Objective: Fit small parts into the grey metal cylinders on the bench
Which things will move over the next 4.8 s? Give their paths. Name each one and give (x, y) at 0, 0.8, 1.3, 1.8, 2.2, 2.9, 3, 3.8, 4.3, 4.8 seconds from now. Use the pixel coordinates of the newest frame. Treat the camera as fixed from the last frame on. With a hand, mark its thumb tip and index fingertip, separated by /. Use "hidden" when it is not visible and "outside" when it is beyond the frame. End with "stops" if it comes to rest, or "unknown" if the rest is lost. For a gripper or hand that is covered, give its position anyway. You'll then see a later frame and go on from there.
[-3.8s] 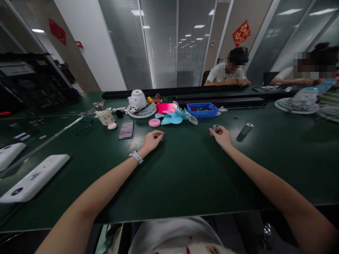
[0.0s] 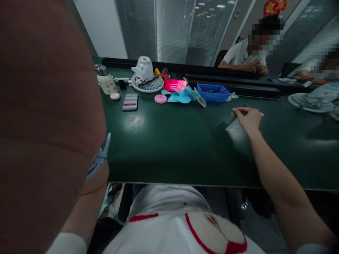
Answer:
grey metal cylinder: (231, 119) (231, 119) (202, 116) (185, 122) (184, 121) (226, 117) (230, 117) stops
right hand: (235, 111)/(236, 110) (234, 112)/(234, 112) (197, 121)/(198, 116) (180, 127)/(180, 122) (180, 127)/(181, 120) (216, 113)/(228, 104) (193, 119)/(195, 111) (235, 110)/(235, 111) (235, 109)/(235, 111) (233, 111)/(235, 111)

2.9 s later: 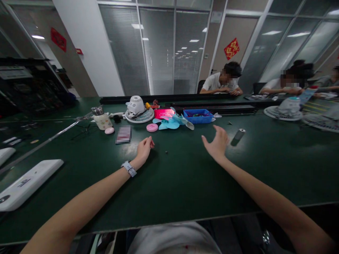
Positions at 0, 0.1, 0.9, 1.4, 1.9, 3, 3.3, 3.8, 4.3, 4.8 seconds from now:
grey metal cylinder: (212, 138) (217, 137) (217, 137) (217, 137) (217, 137) (174, 149) (198, 137) (208, 137) (217, 136) (217, 136)
left hand: (151, 136)/(154, 143) (153, 137)/(152, 146) (153, 139)/(154, 146) (155, 138)/(156, 146) (156, 139)/(156, 147) (170, 144)/(171, 142) (166, 152)/(167, 150) (151, 137)/(146, 135) (152, 139)/(148, 137) (153, 139)/(148, 138)
right hand: (202, 136)/(211, 126) (182, 145)/(182, 136) (218, 130)/(219, 131) (219, 130)/(220, 130) (218, 131)/(219, 131) (170, 156)/(171, 148) (193, 139)/(195, 136) (206, 134)/(216, 125) (170, 149)/(169, 148) (222, 133)/(222, 133)

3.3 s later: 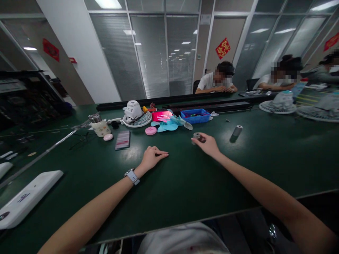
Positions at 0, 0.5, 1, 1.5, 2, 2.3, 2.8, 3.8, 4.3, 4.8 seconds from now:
grey metal cylinder: (197, 137) (207, 136) (215, 135) (215, 135) (215, 135) (215, 135) (216, 132) (172, 153) (220, 130) (220, 135)
left hand: (167, 154)/(167, 153) (150, 141)/(145, 139) (152, 142)/(147, 141) (152, 143)/(148, 142) (153, 143)/(149, 142) (153, 143)/(149, 142) (155, 144)/(152, 142) (165, 149)/(166, 147) (162, 147)/(159, 141) (151, 142)/(147, 141)
right hand: (192, 140)/(193, 136) (205, 133)/(213, 124) (170, 151)/(169, 150) (220, 131)/(220, 131) (219, 129)/(219, 129) (218, 128)/(219, 128) (212, 134)/(215, 132) (170, 158)/(169, 150) (215, 130)/(218, 129) (178, 149)/(174, 140)

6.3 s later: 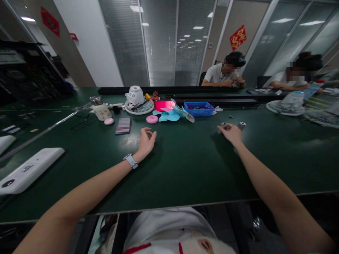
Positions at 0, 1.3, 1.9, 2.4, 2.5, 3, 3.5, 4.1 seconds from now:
grey metal cylinder: (222, 127) (187, 138) (213, 133) (230, 130) stops
left hand: (155, 132)/(151, 129) (166, 147)/(165, 142) (154, 137)/(156, 136) (155, 138)/(156, 137) stops
right hand: (219, 127)/(223, 125) (184, 139)/(185, 134) (215, 126)/(226, 117) (164, 147)/(163, 146) (170, 144)/(169, 143) (233, 123)/(233, 123) stops

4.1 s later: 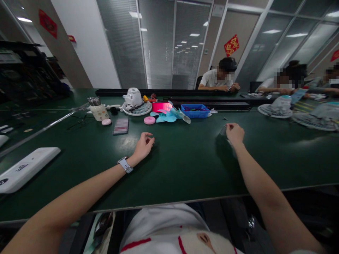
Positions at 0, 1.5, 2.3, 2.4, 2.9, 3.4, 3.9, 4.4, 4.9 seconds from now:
grey metal cylinder: (224, 131) (170, 143) (222, 128) stops
left hand: (154, 139)/(152, 135) (167, 135)/(168, 133) (154, 134)/(154, 134) (152, 133)/(151, 133) (152, 133)/(149, 133) (153, 135)/(151, 133) stops
right hand: (228, 125)/(227, 126) (167, 150)/(167, 142) (217, 129)/(224, 128) (215, 128)/(228, 122) (158, 143)/(159, 142) (225, 122)/(225, 122) (223, 123)/(223, 124) stops

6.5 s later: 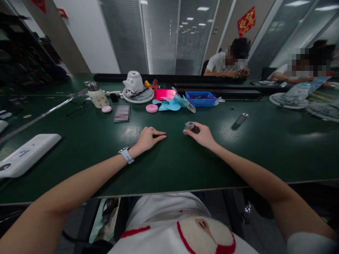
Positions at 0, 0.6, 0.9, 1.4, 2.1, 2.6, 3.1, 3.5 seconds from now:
grey metal cylinder: (189, 127) (216, 123) (227, 121) (227, 121) (227, 121) (227, 120) (179, 131) (174, 133)
left hand: (166, 136)/(166, 132) (153, 122)/(150, 121) (152, 122)/(148, 121) (155, 123)/(149, 121) (157, 124)/(151, 121) (157, 124)/(151, 121) (170, 130)/(170, 124) (175, 127)/(176, 126)
right hand: (187, 130)/(188, 125) (211, 119)/(221, 110) (164, 140)/(165, 132) (177, 130)/(176, 128) (230, 115)/(228, 114) (223, 119)/(227, 117) (176, 134)/(176, 126) (171, 138)/(171, 133)

